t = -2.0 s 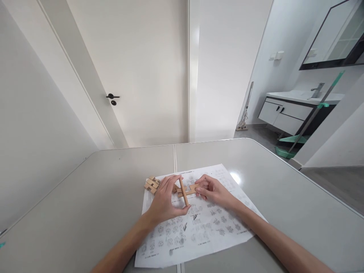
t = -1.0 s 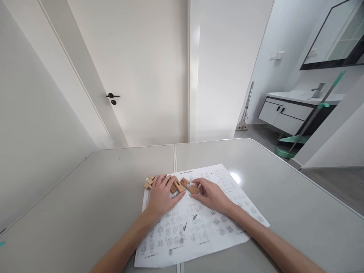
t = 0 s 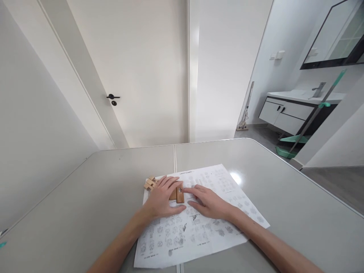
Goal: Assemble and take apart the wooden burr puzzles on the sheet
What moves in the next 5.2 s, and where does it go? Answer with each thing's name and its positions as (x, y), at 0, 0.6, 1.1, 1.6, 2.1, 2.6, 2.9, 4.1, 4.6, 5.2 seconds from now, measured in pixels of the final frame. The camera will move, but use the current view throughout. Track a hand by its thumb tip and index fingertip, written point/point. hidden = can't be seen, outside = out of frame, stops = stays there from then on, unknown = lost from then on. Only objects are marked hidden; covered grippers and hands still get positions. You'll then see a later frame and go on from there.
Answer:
brown wooden plank with closed slot: (173, 195) (170, 195) (166, 193) (161, 190) stops
brown wooden plank with side notch: (180, 194) (175, 190) (171, 191) (169, 187) stops
left hand: (184, 206)/(185, 184) (177, 195)/(180, 185) (174, 195)/(180, 181) (189, 211)/(197, 206) stops
right hand: (191, 203)/(183, 191) (194, 202)/(185, 187) (193, 201)/(185, 188) (195, 202)/(186, 192) (196, 202)/(185, 193) (194, 202)/(185, 199) stops

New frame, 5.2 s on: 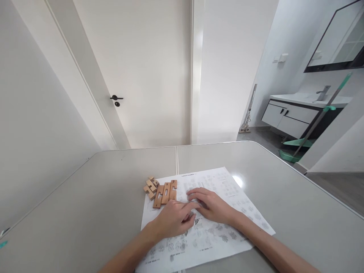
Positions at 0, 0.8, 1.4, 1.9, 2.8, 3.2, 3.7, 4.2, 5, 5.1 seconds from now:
light notched wooden block: (154, 182) (154, 182) (154, 182) (153, 180) (151, 178) (186, 198) (189, 219) (185, 214) (183, 208) (182, 209)
light notched wooden block: (151, 186) (151, 186) (151, 186) hidden hidden hidden (197, 221) (191, 216) (192, 208) (191, 212)
light notched wooden block: (148, 192) (148, 192) (148, 192) hidden hidden hidden hidden (198, 218) (198, 210) (197, 210)
left hand: (191, 214)/(199, 211) (190, 215)/(199, 212) (182, 199)/(189, 196) (166, 181)/(167, 176) (158, 178)/(152, 170) (191, 207)/(192, 190) (203, 244)/(206, 207) (193, 234)/(188, 211) (192, 227)/(187, 204) (190, 229)/(186, 205)
right hand: (196, 206)/(188, 202) (197, 206)/(188, 203) (195, 205)/(188, 203) (196, 205)/(189, 204) (196, 205)/(189, 203) (197, 195)/(193, 198) (200, 191)/(196, 193) (197, 237)/(192, 205) (198, 228)/(191, 200) (199, 227)/(191, 203)

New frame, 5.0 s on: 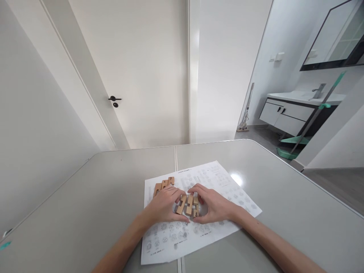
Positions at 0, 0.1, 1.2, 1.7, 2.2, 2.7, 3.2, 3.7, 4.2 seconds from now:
light notched wooden block: (181, 205) (180, 206) (178, 181) (185, 188) (186, 196) (187, 197) (187, 195) (185, 192) (182, 185)
light notched wooden block: (189, 205) (188, 208) (187, 214) stops
light notched wooden block: (196, 206) (195, 206) (195, 185) (194, 190) (192, 197) (192, 198) (191, 198) (188, 192) (176, 184)
left hand: (190, 223)/(185, 201) (188, 225)/(184, 202) (177, 182)/(181, 183) (187, 189)/(187, 196) (190, 194)/(185, 206) (192, 196)/(183, 207) (195, 198)/(184, 206) (190, 193)/(182, 203) (176, 179)/(179, 187)
right hand: (196, 224)/(189, 197) (197, 223)/(189, 200) (201, 187)/(195, 179) (195, 198)/(191, 179) (194, 204)/(186, 188) (194, 203)/(187, 192) (193, 203)/(185, 190) (191, 202)/(189, 181) (190, 225)/(185, 206)

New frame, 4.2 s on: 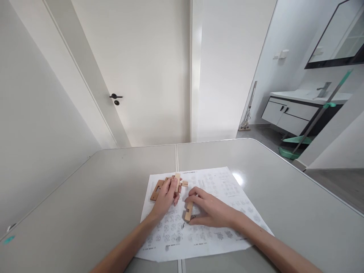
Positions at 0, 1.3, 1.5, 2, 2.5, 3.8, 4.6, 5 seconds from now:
light notched wooden block: (183, 184) (182, 186) (185, 189) (184, 190) (183, 190) (216, 168) stops
light notched wooden block: (188, 211) (193, 190) (192, 191) (191, 192) (190, 191) (216, 168) stops
light notched wooden block: (177, 183) (186, 192) (188, 195) (188, 195) (188, 192) (216, 168) stops
left hand: (177, 178)/(180, 186) (189, 193)/(188, 183) (194, 204)/(191, 185) (194, 204)/(191, 184) (193, 202)/(192, 183) (165, 174)/(166, 174) stops
right hand: (191, 223)/(186, 204) (196, 195)/(190, 190) (196, 194)/(190, 190) (196, 196)/(192, 188) (196, 191)/(195, 197) (220, 169)/(226, 177) (223, 169)/(227, 176) (224, 168)/(227, 175)

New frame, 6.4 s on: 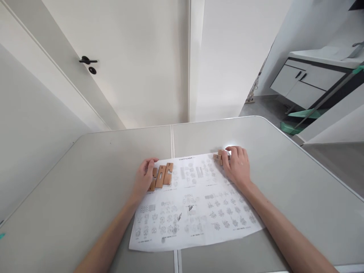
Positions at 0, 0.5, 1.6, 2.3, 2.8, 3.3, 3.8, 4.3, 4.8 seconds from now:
brown wooden plank with closed slot: (160, 176) (160, 176) (161, 176) (160, 179) (168, 183) (168, 183) (168, 183) (169, 180) (175, 178)
brown wooden plank with side notch: (168, 174) (168, 174) (167, 176) (168, 180) (176, 183) (176, 183) (176, 184) (183, 180) (187, 176)
brown wooden plank with side notch: (153, 180) (153, 180) hidden (153, 189) (158, 190) (161, 188) stops
left hand: (153, 162)/(158, 163) (155, 165)/(161, 165) (157, 164)/(166, 164) (158, 165)/(168, 167) (163, 170)/(169, 169) (157, 175)/(157, 179) (160, 180)/(162, 179) (170, 186)/(169, 178) (176, 180)/(171, 178)
right hand: (225, 154)/(224, 151) (226, 154)/(226, 151) (210, 167)/(206, 166) (208, 169)/(205, 170) (208, 170)/(205, 171) (195, 182)/(190, 180) (177, 195)/(176, 174) (186, 190)/(183, 170) (187, 187)/(188, 174)

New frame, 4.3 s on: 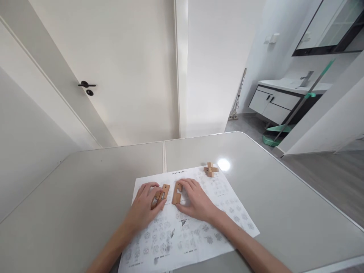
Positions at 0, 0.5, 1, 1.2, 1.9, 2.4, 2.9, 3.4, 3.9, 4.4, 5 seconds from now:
brown wooden plank with closed slot: (163, 194) (168, 192) (166, 183) (164, 181) (167, 181) (167, 181) (166, 182) (169, 183) (170, 183) (173, 185) (177, 189)
left hand: (164, 200)/(163, 193) (170, 195)/(165, 193) (167, 184)/(165, 186) (161, 182)/(161, 183) (162, 186)/(169, 180) (162, 186)/(168, 181) (161, 188)/(169, 180) (162, 190)/(170, 180) (162, 191)/(171, 180) (165, 194)/(173, 182) (169, 196)/(176, 189)
right hand: (179, 204)/(176, 183) (181, 201)/(181, 187) (179, 201)/(180, 190) (177, 207)/(176, 195) (176, 210)/(171, 199) (177, 210)/(171, 198) (177, 209)/(171, 198) (176, 208)/(172, 196) (176, 207)/(174, 193) (178, 206)/(182, 201) (180, 198)/(186, 198)

